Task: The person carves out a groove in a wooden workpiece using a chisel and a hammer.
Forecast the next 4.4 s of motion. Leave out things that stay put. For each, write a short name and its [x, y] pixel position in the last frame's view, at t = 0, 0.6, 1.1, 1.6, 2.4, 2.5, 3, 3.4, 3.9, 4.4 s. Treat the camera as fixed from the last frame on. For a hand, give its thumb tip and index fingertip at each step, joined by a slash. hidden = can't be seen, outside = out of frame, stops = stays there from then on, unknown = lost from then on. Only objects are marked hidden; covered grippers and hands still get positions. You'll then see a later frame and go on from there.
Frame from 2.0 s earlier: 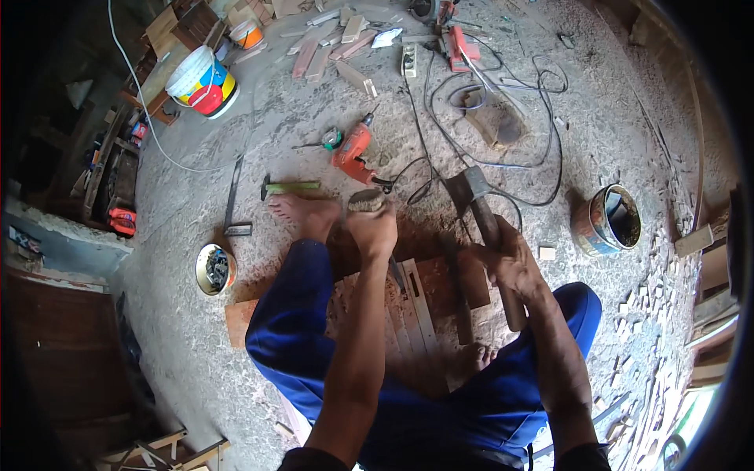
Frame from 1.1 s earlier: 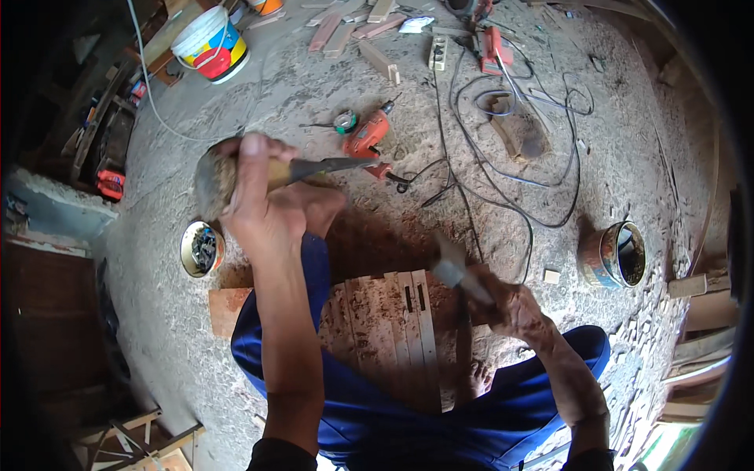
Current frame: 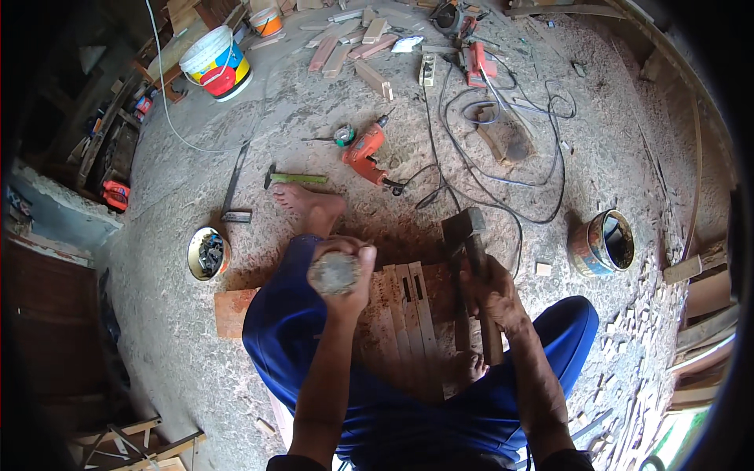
wooden-handled chisel: [336, 273] [372, 277] [404, 282] [394, 217] [308, 296] [337, 288] [353, 270] [356, 262] [373, 264] [374, 264]
hatchet-style hammer with wooden handle: [477, 263] [474, 281] [518, 256] [480, 291] [466, 320] [464, 320] [459, 354] [464, 358] stops
left hand: [370, 248]/[351, 249] [406, 266]/[395, 272] [436, 275]/[423, 275] [421, 227]/[411, 236] [341, 274]/[330, 281] [375, 278]/[362, 282] [388, 262]/[379, 273] [394, 248]/[382, 262] [408, 257]/[396, 268] [410, 257]/[398, 268]
right hand: [464, 275]/[470, 273] [461, 295]/[466, 273] [491, 313]/[514, 250] [465, 319]/[478, 280] [451, 337]/[450, 321] [450, 338]/[450, 322] [449, 367]/[444, 350] [456, 362]/[452, 355] stops

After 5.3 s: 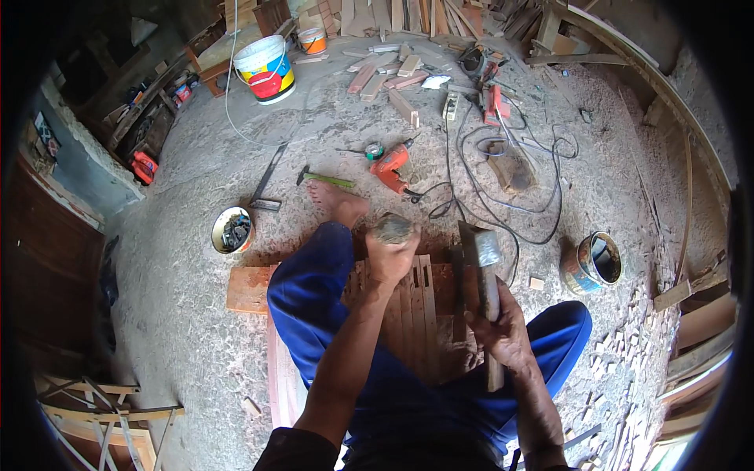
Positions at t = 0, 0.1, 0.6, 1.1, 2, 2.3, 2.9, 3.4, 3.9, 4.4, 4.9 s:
wooden-handled chisel: [392, 230] [397, 231] [401, 235] [404, 240] [393, 228] [424, 219] [422, 220] [402, 219] [402, 219] [393, 208] [373, 278]
hatchet-style hammer with wooden handle: [488, 288] [482, 288] [432, 236] [599, 136] [509, 278] [498, 282] [487, 266] [474, 239] [491, 152] [487, 94] [438, 239]
left hand: [421, 228]/[412, 232] [425, 231]/[417, 232] [414, 242]/[415, 229] [427, 239]/[418, 237] [419, 226]/[413, 232] [445, 219]/[438, 219] [440, 225]/[434, 223] [426, 223]/[421, 220] [425, 222]/[420, 217] [414, 209]/[410, 209] [394, 259]/[388, 266]
right hand: [468, 317]/[480, 280] [469, 314]/[481, 270] [468, 289]/[459, 222] [505, 203]/[542, 138] [495, 296]/[496, 267] [489, 302]/[487, 273] [470, 297]/[477, 265] [474, 272]/[477, 223] [481, 204]/[484, 143] [471, 147]/[473, 87] [465, 275]/[455, 235]

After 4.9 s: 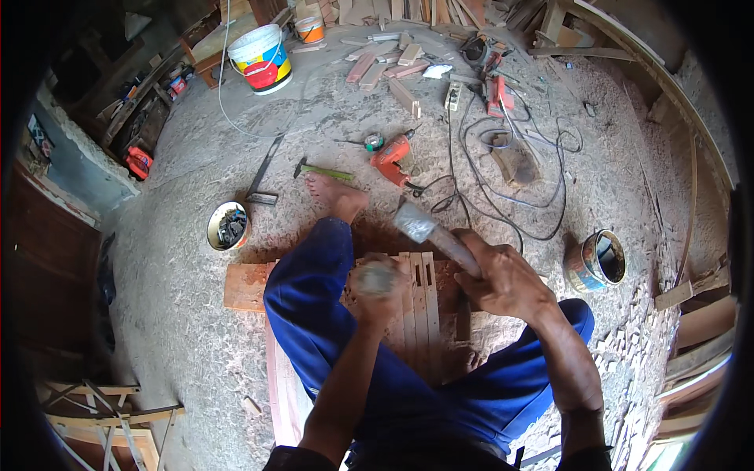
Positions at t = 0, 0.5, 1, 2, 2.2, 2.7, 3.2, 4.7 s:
wooden-handled chisel: [376, 280] [424, 219] [414, 216] [403, 224] [400, 199] [402, 199] [405, 254] [386, 255]
hatchet-style hammer with wooden handle: [445, 241] [499, 244] [493, 238] [438, 218] [472, 95] [475, 121] [454, 228] [481, 268]
left hand: [398, 261]/[392, 268] [447, 222]/[440, 223] [436, 220]/[431, 217] [425, 216]/[421, 200] [420, 202]/[418, 198] [422, 201]/[418, 198] [429, 252]/[421, 248] [416, 249]/[405, 247]
right hand: [473, 281]/[464, 238] [484, 281]/[492, 247] [485, 274]/[492, 234] [478, 249]/[459, 211] [476, 152]/[466, 103] [485, 174]/[474, 126] [483, 259]/[474, 226] [469, 289]/[474, 272]

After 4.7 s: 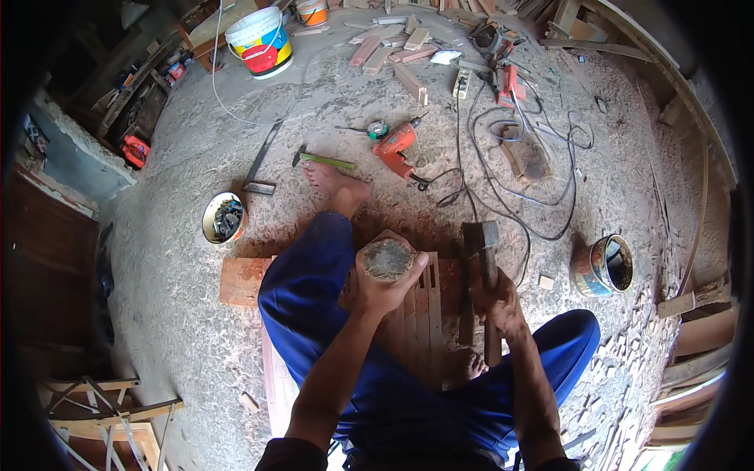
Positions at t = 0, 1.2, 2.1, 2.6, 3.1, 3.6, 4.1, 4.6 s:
wooden-handled chisel: [386, 260] [408, 252] [409, 269] [406, 276] [405, 227] [406, 222] [404, 215] [402, 216]
hatchet-style hammer with wooden handle: [487, 271] [553, 252] [449, 272] [461, 343] [465, 343] [464, 342] [463, 342] [498, 286]
left hand: [420, 254]/[408, 253] [437, 253]/[425, 251] [431, 246]/[423, 236] [444, 270]/[426, 270] [438, 225]/[424, 231] [437, 223]/[426, 227] [431, 213]/[423, 227] [431, 216]/[424, 214]
right hand: [473, 293]/[479, 274] [510, 303]/[553, 233] [474, 320]/[475, 268] [452, 364]/[450, 344] [456, 358]/[453, 341] [458, 358]/[453, 341] [455, 360]/[451, 342] [487, 319]/[504, 267]

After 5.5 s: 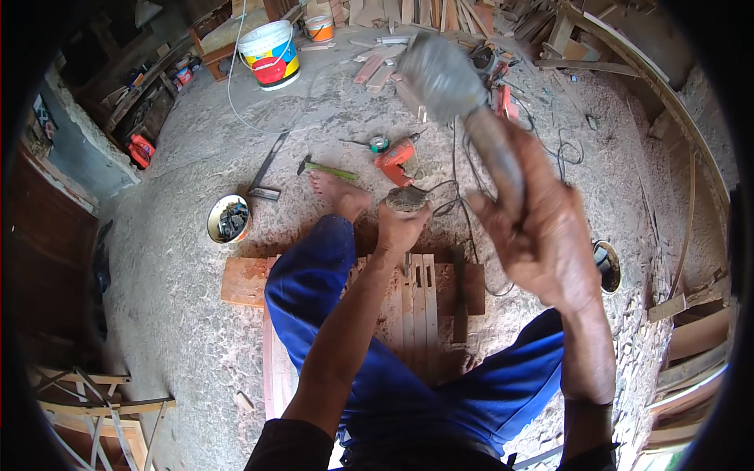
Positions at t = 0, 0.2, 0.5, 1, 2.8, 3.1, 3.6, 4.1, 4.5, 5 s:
wooden-handled chisel: [406, 201] [410, 214] [409, 195] [413, 214] [328, 218] [370, 235] [400, 228] [417, 221] [426, 224] [400, 220]
hatchet-style hammer with wooden handle: [485, 135] [447, 206] [458, 171] [447, 208] [452, 347] [462, 264] [466, 319] [484, 311] [494, 306] [503, 272]
left hand: [429, 206]/[425, 205] [434, 216]/[429, 206] [431, 200]/[427, 197] [433, 212]/[429, 208] [370, 199]/[355, 196] [405, 229]/[394, 231] [429, 226]/[419, 238] [439, 223]/[428, 227] [448, 227]/[439, 223] [430, 219]/[424, 223]
right hand: [483, 199]/[488, 127] [481, 246]/[458, 200] [486, 223]/[473, 167] [480, 248]/[465, 206] [469, 343]/[452, 329] [455, 287]/[454, 273] [451, 334]/[451, 321] [469, 325]/[471, 313] [482, 319]/[485, 304] [478, 300]/[493, 267]

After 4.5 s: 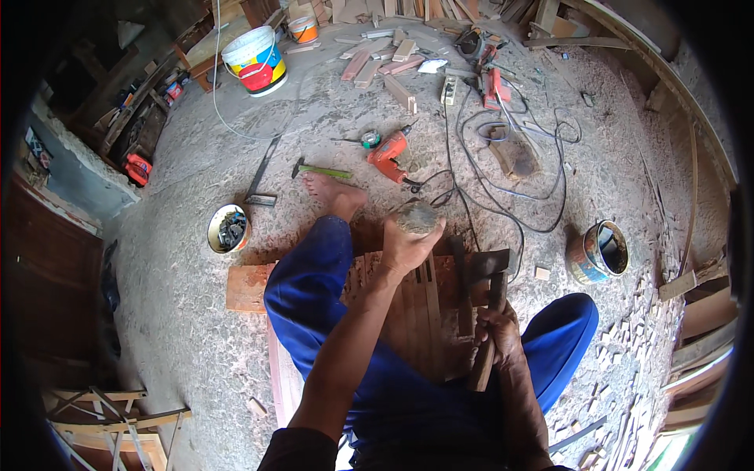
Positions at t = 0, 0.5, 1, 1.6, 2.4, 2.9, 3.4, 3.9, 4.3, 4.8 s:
wooden-handled chisel: [417, 219] [390, 217] [391, 212] [392, 201] [404, 254] [403, 196] [397, 197] [411, 280] [414, 250] [336, 211]
hatchet-style hammer with wooden handle: [495, 297] [499, 263] [454, 188] [479, 66] [426, 204] [480, 35] [463, 45] [461, 223] [471, 324] [449, 350]
left hand: [439, 220]/[431, 217] [421, 213]/[414, 218] [421, 216]/[415, 206] [418, 204]/[415, 208] [420, 199]/[416, 200] [423, 196]/[418, 198] [415, 191]/[411, 195] [439, 280]/[427, 275] [442, 252]/[430, 252] [298, 257]/[300, 258]
right hand: [483, 312]/[486, 296] [475, 295]/[489, 259] [477, 246]/[480, 163] [464, 159]/[450, 86] [462, 234]/[443, 198] [459, 64]/[483, 19] [464, 97]/[454, 53] [479, 254]/[476, 224] [483, 329]/[473, 312] [462, 356]/[452, 351]

